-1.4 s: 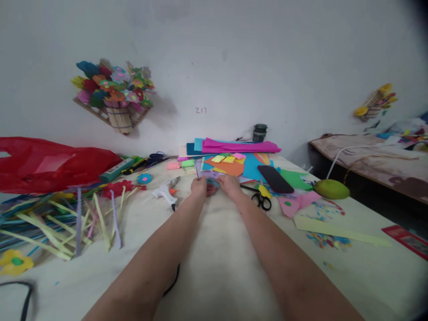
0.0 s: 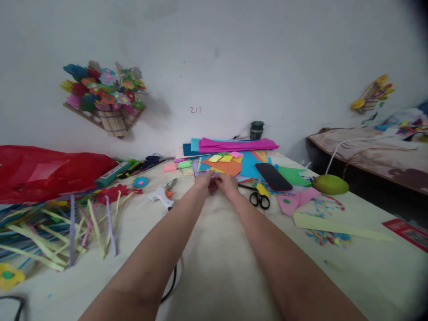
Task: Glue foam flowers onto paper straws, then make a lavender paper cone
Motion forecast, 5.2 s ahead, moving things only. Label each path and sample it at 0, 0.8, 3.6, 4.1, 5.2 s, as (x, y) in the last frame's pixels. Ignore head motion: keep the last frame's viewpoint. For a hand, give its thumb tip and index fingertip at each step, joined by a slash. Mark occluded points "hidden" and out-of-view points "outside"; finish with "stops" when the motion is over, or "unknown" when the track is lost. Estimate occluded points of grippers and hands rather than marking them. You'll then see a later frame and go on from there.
large lavender paper sheet: (206, 173) (206, 174) (198, 174) hidden (182, 169)
left hand: (215, 171)/(214, 174) (209, 180)/(211, 180) (213, 176)/(216, 180) unknown
right hand: (216, 179)/(213, 179) (221, 181)/(219, 176) (224, 176)/(224, 178) (223, 174)/(228, 175) (205, 195)/(210, 167)

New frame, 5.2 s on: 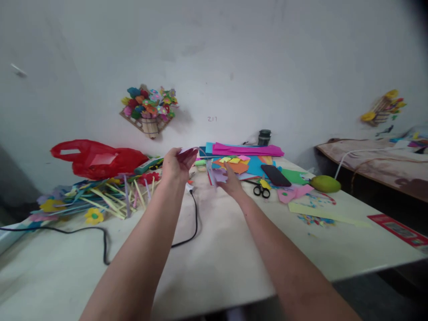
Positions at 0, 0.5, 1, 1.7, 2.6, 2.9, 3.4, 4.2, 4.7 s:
large lavender paper sheet: (204, 159) (199, 170) (197, 164) (215, 162) (224, 170) (207, 165) (202, 165) (196, 176) (202, 180)
small lavender paper scrap: hidden hidden hidden hidden hidden hidden hidden (233, 179) (247, 175)
left hand: (182, 150)/(183, 147) (170, 159)/(168, 155) (162, 161)/(159, 164) (180, 177)/(178, 173) (183, 181)/(183, 182) (173, 174)/(171, 184) (168, 174)/(169, 182) (171, 178)/(171, 180) unknown
right hand: (217, 183)/(223, 162) (207, 189)/(210, 170) (223, 175)/(223, 175) (230, 178)/(230, 173) (235, 176)/(236, 171) (231, 173)/(232, 172) (230, 177)/(231, 176) (233, 173)/(229, 175) (250, 172)/(249, 171)

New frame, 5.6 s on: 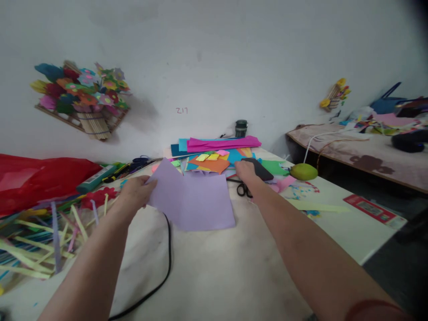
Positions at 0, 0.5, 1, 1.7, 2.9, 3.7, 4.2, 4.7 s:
large lavender paper sheet: (193, 200) (192, 202) (192, 203) (192, 204) hidden (192, 200) (203, 204) (201, 208)
right hand: (238, 167)/(235, 168) (224, 170)/(224, 164) (223, 171)/(221, 171) (220, 167)/(221, 169) (215, 169)/(216, 170) (197, 177)/(197, 174) (179, 206)/(185, 192) (178, 211)/(185, 194)

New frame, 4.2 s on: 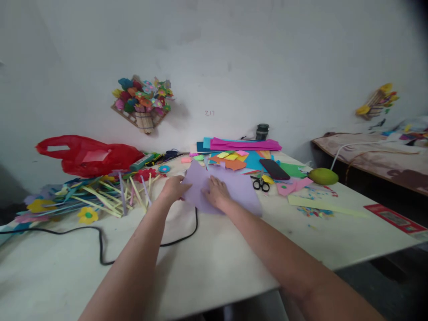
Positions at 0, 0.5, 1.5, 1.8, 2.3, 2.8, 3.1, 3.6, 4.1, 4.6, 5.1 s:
left hand: (192, 184)/(189, 185) (184, 195)/(180, 197) (201, 188)/(203, 179) (204, 193)/(207, 181) (204, 190)/(201, 179) (196, 184)/(192, 194) (202, 184)/(196, 197) (207, 191)/(200, 196) (205, 189)/(201, 192) (209, 199)/(201, 177) (198, 181)/(203, 185)
right hand: (203, 188)/(208, 179) (202, 192)/(208, 181) (200, 200)/(199, 188) (210, 189)/(203, 188) (207, 187)/(210, 191) (204, 188)/(209, 189) (202, 193)/(205, 192) (202, 198)/(203, 196) (204, 194)/(205, 194) (206, 186)/(210, 191) (213, 175)/(208, 186)

